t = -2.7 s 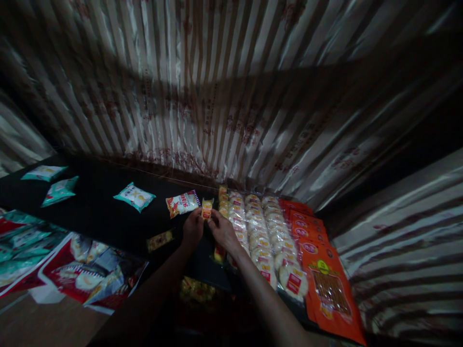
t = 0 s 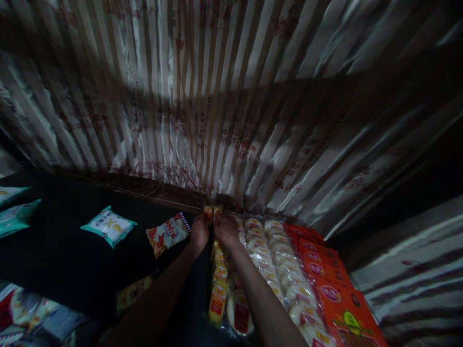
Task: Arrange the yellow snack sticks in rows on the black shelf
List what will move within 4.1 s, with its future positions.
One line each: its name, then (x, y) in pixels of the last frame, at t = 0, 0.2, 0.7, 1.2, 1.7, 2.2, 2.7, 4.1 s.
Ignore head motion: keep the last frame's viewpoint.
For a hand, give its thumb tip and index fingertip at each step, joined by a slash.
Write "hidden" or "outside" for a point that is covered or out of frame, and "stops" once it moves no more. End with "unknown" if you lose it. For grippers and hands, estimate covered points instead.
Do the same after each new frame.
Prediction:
yellow snack stick with red label: (135, 293) (135, 293) (135, 293) (144, 285) (164, 307) (176, 328) (180, 343) outside
left hand: (204, 222)/(209, 213) (204, 221)/(209, 214) (203, 230)/(211, 221) (142, 284)/(143, 271) (159, 325)/(161, 298) outside/(168, 326) outside/(167, 336) outside
right hand: (216, 219)/(214, 219) (215, 219)/(213, 219) (218, 223)/(213, 217) (171, 290)/(164, 275) (172, 319)/(166, 297) (190, 338)/(183, 313) outside/(188, 318) outside/(190, 332)

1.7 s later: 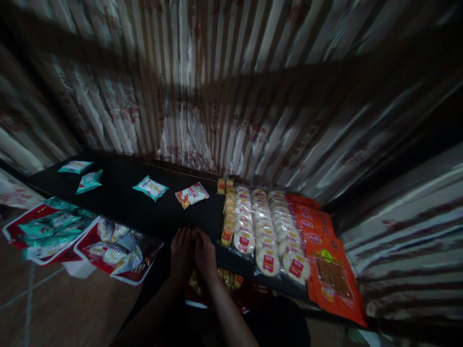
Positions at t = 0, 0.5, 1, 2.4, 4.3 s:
yellow snack stick with red label: (194, 234) (202, 245) (205, 252) (203, 258) (198, 236)
left hand: (191, 244)/(191, 231) (195, 258)/(197, 245) (198, 261)/(197, 250) (197, 262)/(201, 260) unknown
right hand: (200, 240)/(195, 230) (212, 250)/(206, 240) (215, 254)/(210, 242) (212, 257)/(211, 248) (207, 244)/(204, 240)

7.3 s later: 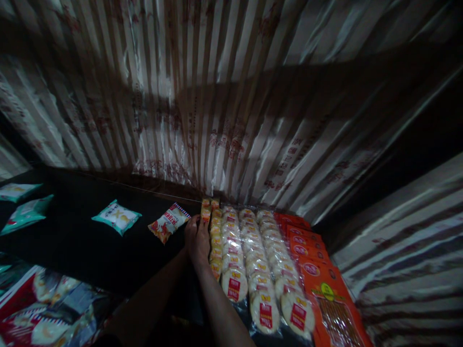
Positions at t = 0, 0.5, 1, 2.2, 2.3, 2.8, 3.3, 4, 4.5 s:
right hand: (199, 230)/(199, 219) (196, 231)/(197, 220) (212, 237)/(213, 225) (229, 248)/(226, 237) (230, 246)/(227, 236) (228, 240)/(225, 232) (229, 240)/(225, 232) stops

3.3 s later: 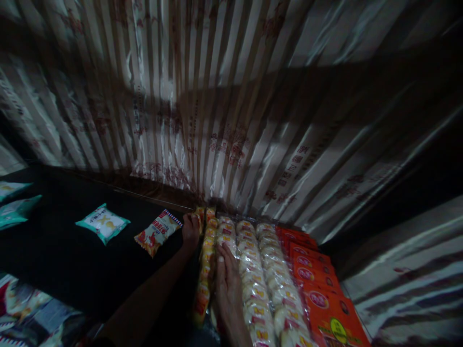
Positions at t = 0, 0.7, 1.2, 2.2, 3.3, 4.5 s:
right hand: (221, 258)/(218, 247) (227, 260)/(222, 250) (225, 258)/(220, 248) (230, 263)/(225, 252) (229, 304)/(225, 282) outside

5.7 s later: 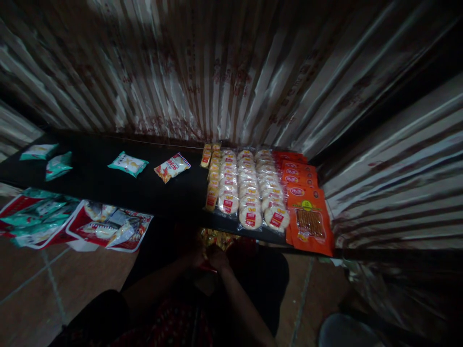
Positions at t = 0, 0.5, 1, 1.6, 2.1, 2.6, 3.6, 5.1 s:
yellow snack stick with red label: (205, 254) (208, 249) (208, 242) (208, 245) (204, 246) (202, 246) (202, 246) (204, 243)
right hand: (209, 255)/(206, 256) (216, 247)/(213, 241) (217, 243)/(217, 235) (215, 240)/(216, 236) (210, 244)/(211, 240) (208, 245)/(209, 240) (206, 247)/(206, 242) unknown

